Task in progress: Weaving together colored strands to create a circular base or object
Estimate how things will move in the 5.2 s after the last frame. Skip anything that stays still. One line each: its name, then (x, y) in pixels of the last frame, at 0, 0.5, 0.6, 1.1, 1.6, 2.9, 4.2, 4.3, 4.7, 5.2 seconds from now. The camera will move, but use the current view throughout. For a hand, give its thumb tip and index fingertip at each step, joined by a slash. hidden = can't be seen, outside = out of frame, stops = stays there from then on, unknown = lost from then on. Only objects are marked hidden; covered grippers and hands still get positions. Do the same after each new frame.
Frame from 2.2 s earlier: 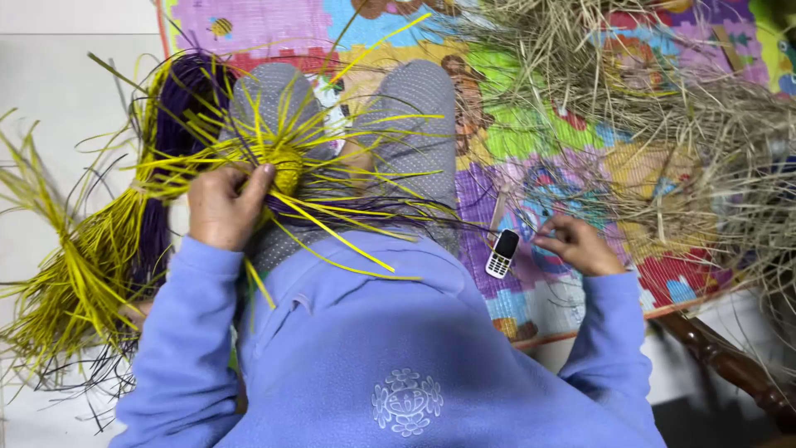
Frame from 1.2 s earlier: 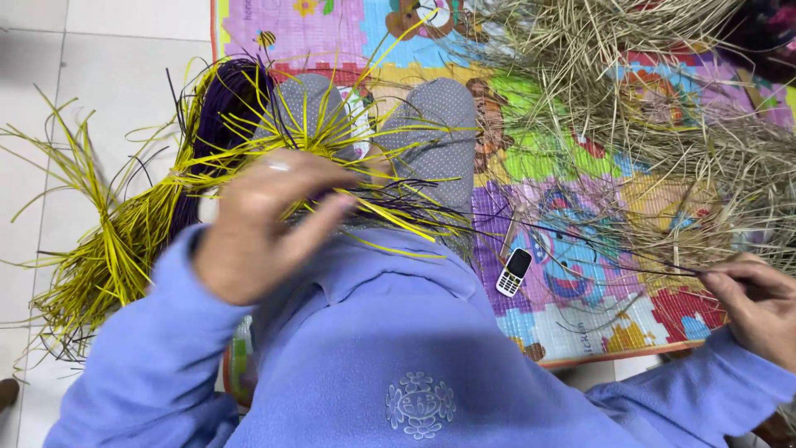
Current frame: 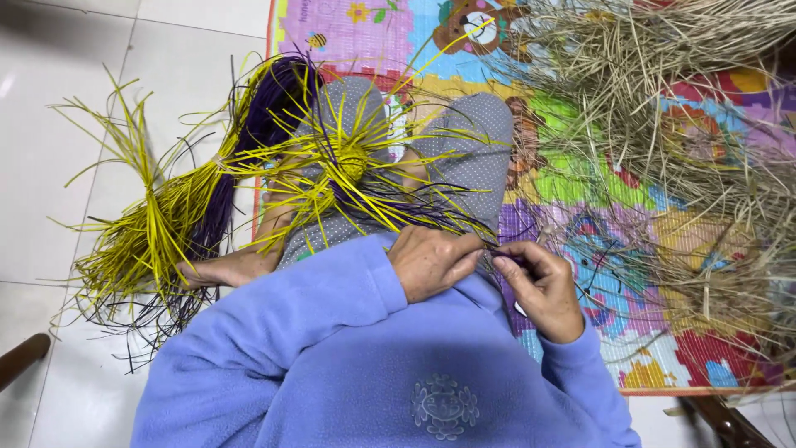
yellow and purple woven piece: (348, 163) (348, 163) (348, 163) (348, 163) (348, 163) (348, 163) (348, 163) (348, 163) (348, 163) (336, 179)
single purple strand: (490, 249) (481, 248) (481, 249) (490, 242) (391, 219) (414, 193) (429, 147) (419, 155) (257, 191) (328, 174)
left hand: (468, 259)/(471, 255) (471, 259)/(472, 254) (472, 260)/(473, 255) (480, 263)/(478, 230) (390, 229)/(381, 233) (362, 205)/(362, 196) (316, 230)/(318, 230) (307, 237)/(311, 237) (114, 213)/(132, 199) (324, 184)/(314, 184)
right hand: (498, 264)/(497, 257) (486, 252)/(487, 251) (484, 254)/(485, 256) (520, 247)/(507, 228) (399, 229)/(404, 219) (445, 149)/(440, 149) (550, 113)/(559, 95) (527, 94)/(538, 84) (378, 164)/(378, 155) (347, 170)/(352, 170)

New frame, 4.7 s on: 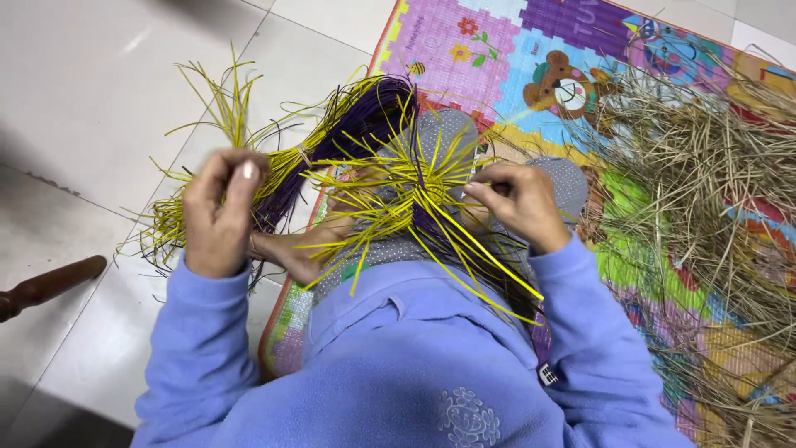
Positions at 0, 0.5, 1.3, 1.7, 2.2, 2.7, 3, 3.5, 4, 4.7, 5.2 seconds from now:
yellow and purple woven piece: (423, 190) (418, 192) (406, 209) (409, 208) (412, 207) (417, 202) (417, 199) (417, 198) (426, 197) (425, 201) (431, 202)
single purple strand: (363, 182) (418, 185) (381, 217) (370, 219) (415, 207) hidden hidden hidden hidden hidden hidden
left hand: (252, 165)/(266, 158) (411, 192)/(400, 190) (348, 242)/(342, 244) (318, 242)/(308, 247) (401, 217)/(397, 213) (412, 206)/(410, 208) (413, 205)/(410, 208) (416, 208)/(414, 205) (414, 198)/(410, 204) (422, 205)/(417, 207) (420, 204)/(414, 206)
right hand: (470, 190)/(472, 182) (438, 187)/(441, 188) (424, 203)/(418, 199) (429, 205)/(423, 198) (426, 206)/(423, 200) (427, 204)/(421, 195) (431, 208)/(418, 198) (420, 194)/(419, 192) (418, 245)/(422, 245) (404, 217)/(398, 220) (435, 236)/(433, 236)

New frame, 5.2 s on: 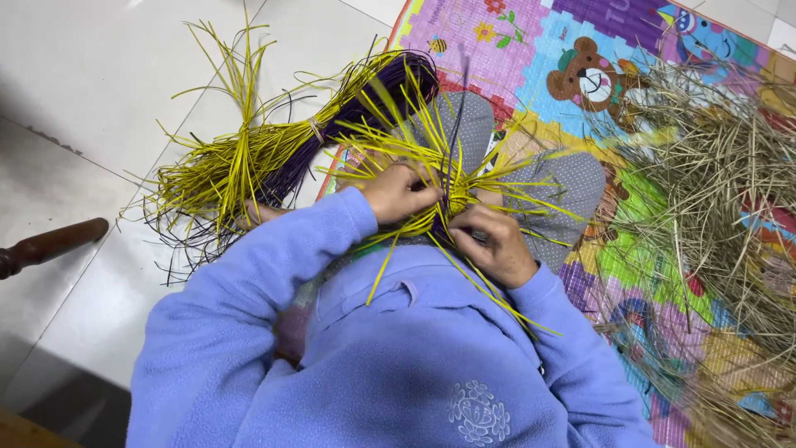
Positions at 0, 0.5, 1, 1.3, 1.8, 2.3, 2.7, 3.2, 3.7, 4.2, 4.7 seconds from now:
yellow and purple woven piece: (450, 195) (451, 191) (453, 192) (466, 180) (452, 189) stops
left hand: (437, 196)/(430, 198) (442, 190)/(428, 192) (440, 187)/(436, 198) (461, 174)/(455, 174) (433, 191)/(427, 190) (424, 181)/(426, 175) (437, 192)/(437, 189) (435, 197)/(435, 192) (437, 199)/(435, 194) (438, 202)/(434, 196) (437, 206)/(431, 198)
right hand: (452, 231)/(450, 231) (448, 210)/(456, 189) (451, 220)/(447, 217) (452, 223)/(464, 217) (433, 232)/(441, 227) (429, 232)/(440, 229) (443, 207)/(461, 211) (448, 203)/(457, 199) (448, 205)/(462, 200) stops

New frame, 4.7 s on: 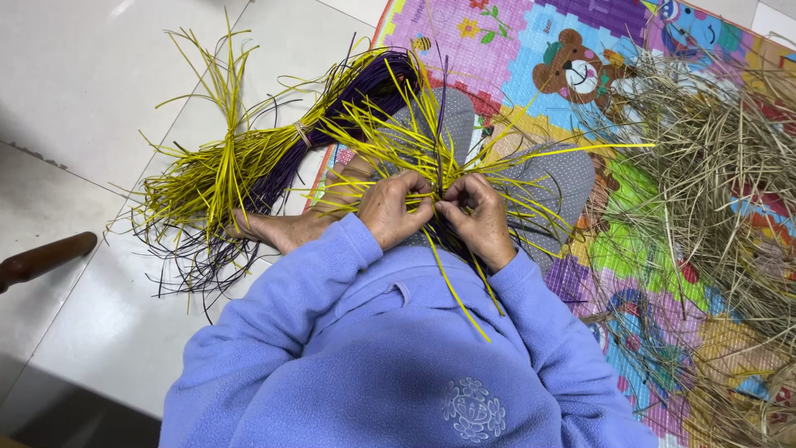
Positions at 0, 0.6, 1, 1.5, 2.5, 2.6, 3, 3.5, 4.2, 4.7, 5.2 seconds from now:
left hand: (429, 203)/(424, 195) (425, 190)/(424, 190) (426, 193)/(427, 190) (430, 196)/(424, 197) (428, 184)/(427, 196) (424, 172)/(424, 195) (420, 205)/(423, 204) (419, 194)/(424, 193) (436, 196)/(434, 193) (435, 195)/(432, 195) (430, 194)/(427, 197)
right hand: (438, 205)/(450, 198) (430, 211)/(440, 197) (430, 208)/(436, 205) (494, 166)/(481, 174) (442, 200)/(439, 192) (442, 201)/(439, 193) (440, 199)/(435, 191) (440, 198)/(436, 188) (439, 203)/(444, 192) (444, 201)/(447, 193) (445, 203)/(447, 205)

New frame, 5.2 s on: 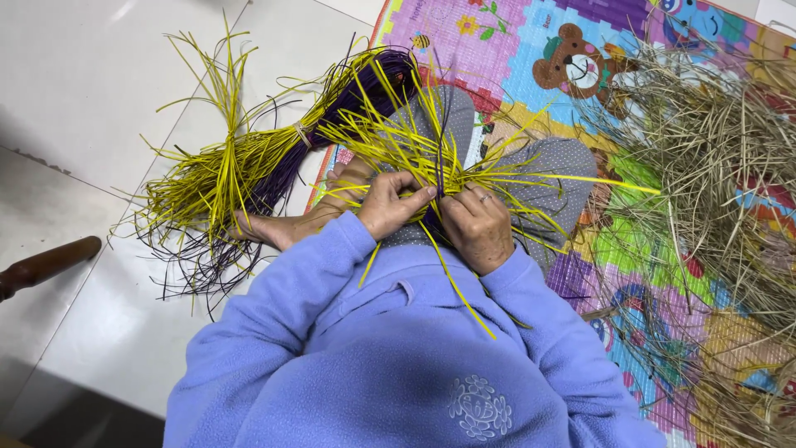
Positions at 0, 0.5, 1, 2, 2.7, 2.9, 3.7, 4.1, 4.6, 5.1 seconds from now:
right hand: (443, 202)/(444, 204) (445, 216)/(444, 212) (449, 211)/(448, 208) (446, 224)/(444, 222) (443, 227)/(443, 223) (442, 228)/(440, 223) (453, 192)/(448, 182) (445, 207)/(445, 197) (436, 218)/(437, 214) (430, 238)/(437, 238)

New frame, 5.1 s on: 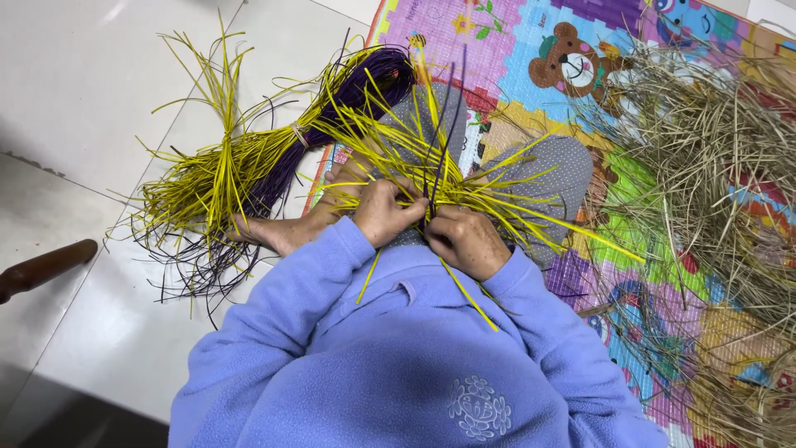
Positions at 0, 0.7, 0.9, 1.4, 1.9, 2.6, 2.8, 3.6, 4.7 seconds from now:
right hand: (428, 237)/(435, 237) (445, 195)/(431, 185) (437, 203)/(430, 186) (437, 201)/(428, 191) (437, 205)/(433, 202) (437, 194)/(431, 190) (439, 191)/(430, 186) (432, 206)/(430, 205) (458, 227)/(455, 213)

